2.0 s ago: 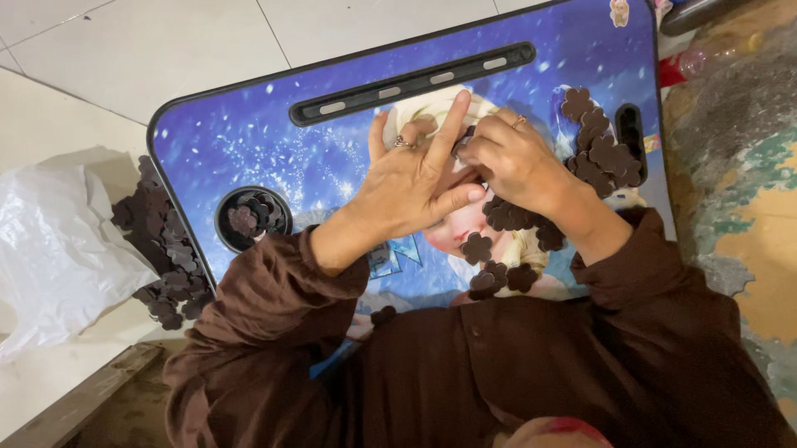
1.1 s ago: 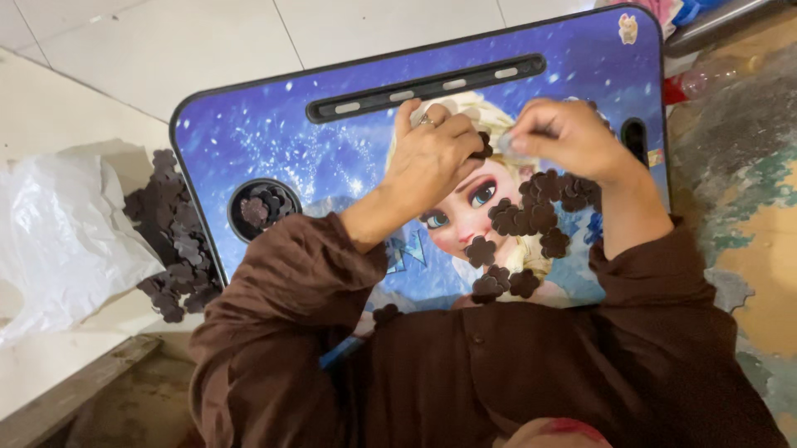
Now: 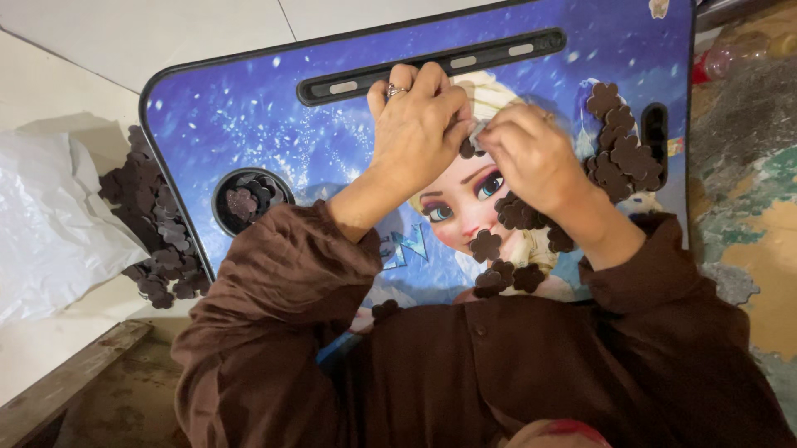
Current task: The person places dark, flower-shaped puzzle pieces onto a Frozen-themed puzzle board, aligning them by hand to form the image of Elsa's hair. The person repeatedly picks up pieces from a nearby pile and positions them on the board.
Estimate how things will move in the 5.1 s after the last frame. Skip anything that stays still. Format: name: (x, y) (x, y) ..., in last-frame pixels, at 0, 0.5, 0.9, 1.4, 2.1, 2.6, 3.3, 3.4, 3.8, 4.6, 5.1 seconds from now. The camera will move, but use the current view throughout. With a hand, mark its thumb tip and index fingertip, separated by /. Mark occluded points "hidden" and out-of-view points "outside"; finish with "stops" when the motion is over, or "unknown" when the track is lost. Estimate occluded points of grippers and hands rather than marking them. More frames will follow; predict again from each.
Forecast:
dark brown flower-shaped piece: (472, 146) (428, 165) outside outside outside outside outside outside outside outside outside
small gray cloth scrap: (479, 133) (421, 200) outside outside outside outside outside outside outside outside outside
left hand: (469, 125)/(459, 121) (427, 147)/(412, 143) outside outside outside outside outside outside outside outside outside
right hand: (484, 141)/(488, 142) (428, 207)/(430, 204) outside outside outside outside outside outside outside outside outside

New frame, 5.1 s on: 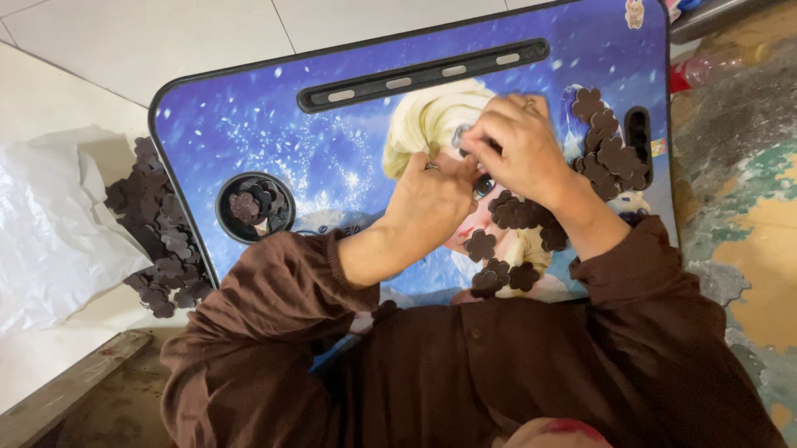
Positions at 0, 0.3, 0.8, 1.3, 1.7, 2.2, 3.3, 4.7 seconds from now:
dark brown flower-shaped piece: (468, 151) (470, 145) (470, 139) (469, 134) (480, 121) (483, 125) (489, 119) (464, 119)
small gray cloth scrap: (461, 137) (463, 123) (459, 133) (463, 109) (501, 106) (508, 76) (511, 73) (474, 110)
left hand: (466, 198)/(464, 159) (466, 195)/(467, 153) (449, 187)/(458, 156) (466, 191)/(466, 146) (468, 179)/(468, 137) (483, 177)/(473, 151) (483, 101)/(464, 103) (450, 126)/(462, 109)
right hand: (463, 144)/(477, 142) (467, 131)/(483, 131) (463, 140)/(476, 139) (466, 114)/(481, 115) (504, 109)/(518, 108) (511, 79)/(527, 83) (512, 79)/(525, 77) (478, 114)/(488, 107)

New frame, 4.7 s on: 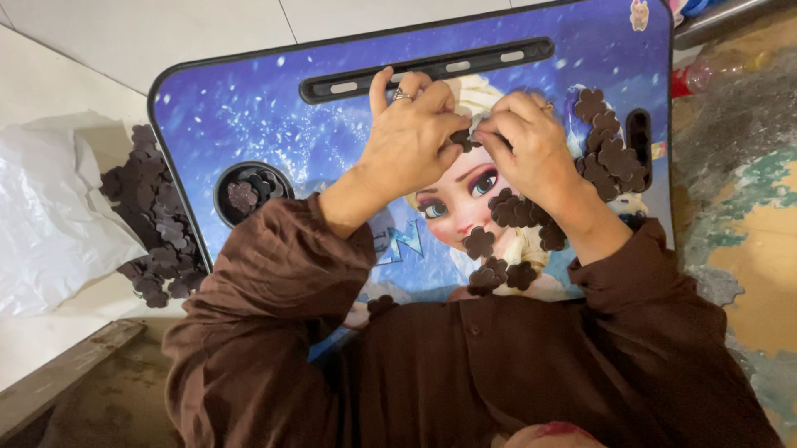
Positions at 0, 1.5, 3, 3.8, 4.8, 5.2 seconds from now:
small gray cloth scrap: (476, 131) (497, 136) (539, 228) (526, 210) (481, 185) (461, 161)
left hand: (452, 145)/(465, 130) (493, 155)/(481, 133) (541, 257)/(549, 215) (501, 223)/(510, 217) (479, 185)/(472, 171) (462, 160)/(457, 154)
right hand: (479, 134)/(489, 128) (508, 137)/(506, 120) (552, 219)/(552, 203) (518, 202)/(534, 195) (494, 191)/(499, 186) (462, 193)/(464, 173)

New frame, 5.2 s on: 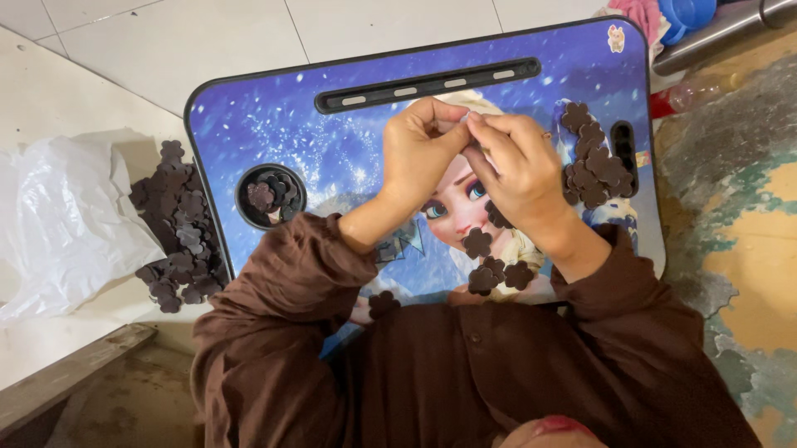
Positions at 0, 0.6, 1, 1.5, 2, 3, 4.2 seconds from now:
dark brown flower-shaped piece: (471, 136) (471, 136) (464, 134) (461, 139) (458, 143) stops
small gray cloth scrap: (468, 118) (475, 125) (452, 138) (448, 147) (453, 148) (463, 150) hidden
left hand: (469, 122)/(465, 118) (463, 132)/(466, 119) (440, 139)/(438, 138) (435, 142)/(444, 139) (438, 146)/(440, 145) (442, 152)/(443, 149) (440, 154)/(441, 149)
right hand: (470, 146)/(472, 119) (480, 131)/(483, 115) (455, 148)/(455, 139) (454, 162)/(455, 158) (451, 164)/(463, 162) (464, 151)/(472, 144) (468, 157)/(471, 154)

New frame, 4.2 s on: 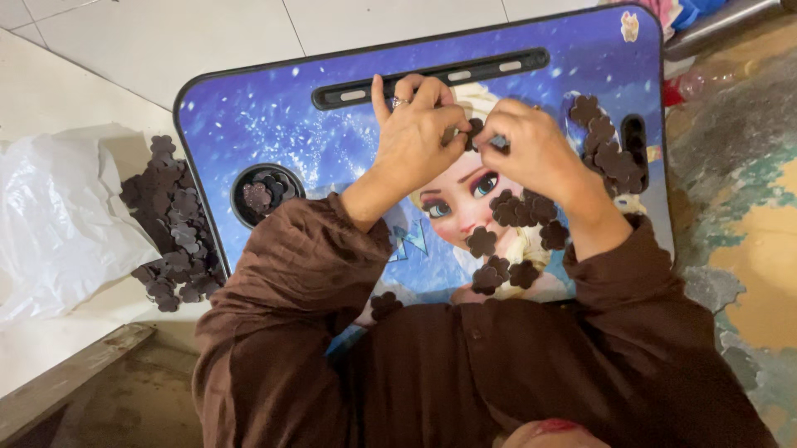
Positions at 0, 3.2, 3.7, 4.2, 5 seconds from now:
plastic bottle with red label and yellow cap: (695, 83) (780, 45) (698, 61) (747, 62) (741, 71)
right hand: (488, 143)/(491, 139) (759, 87)/outside (661, 105)/(649, 89) (730, 90)/(790, 54) (759, 31)/outside

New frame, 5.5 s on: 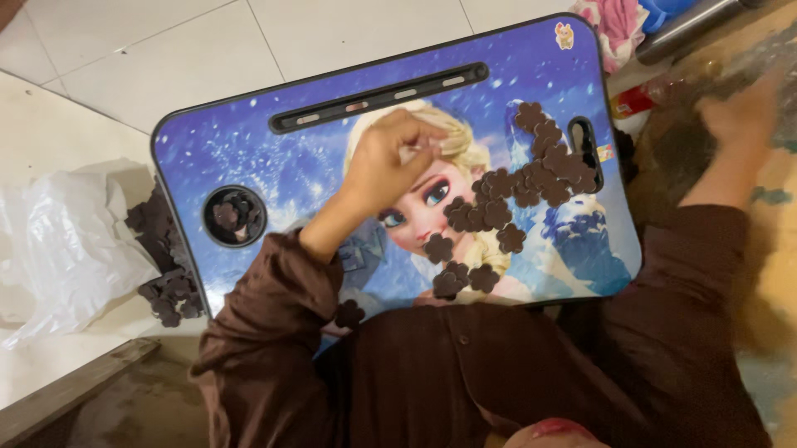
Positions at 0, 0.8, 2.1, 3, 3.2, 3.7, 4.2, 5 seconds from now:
small gray cloth scrap: (440, 152) (417, 117) (411, 131) (414, 128) (413, 126) (461, 126) (468, 123) (476, 126)
dark brown flower-shaped piece: hidden hidden hidden hidden hidden hidden (448, 173) (386, 160)
left hand: (433, 150)/(435, 139) (410, 133)/(402, 108) (407, 138)/(401, 120) (414, 139)/(407, 123) (418, 141)/(408, 118) (472, 204)/(475, 175) (441, 191)/(455, 164) (381, 174)/(383, 146)
right hand: (688, 87)/(795, 14) (428, 129)/(429, 98) (418, 137)/(415, 119) (417, 142)/(416, 123) (421, 135)/(425, 125) (469, 128)/(475, 121) (472, 129)/(478, 120) (473, 133)/(481, 116)

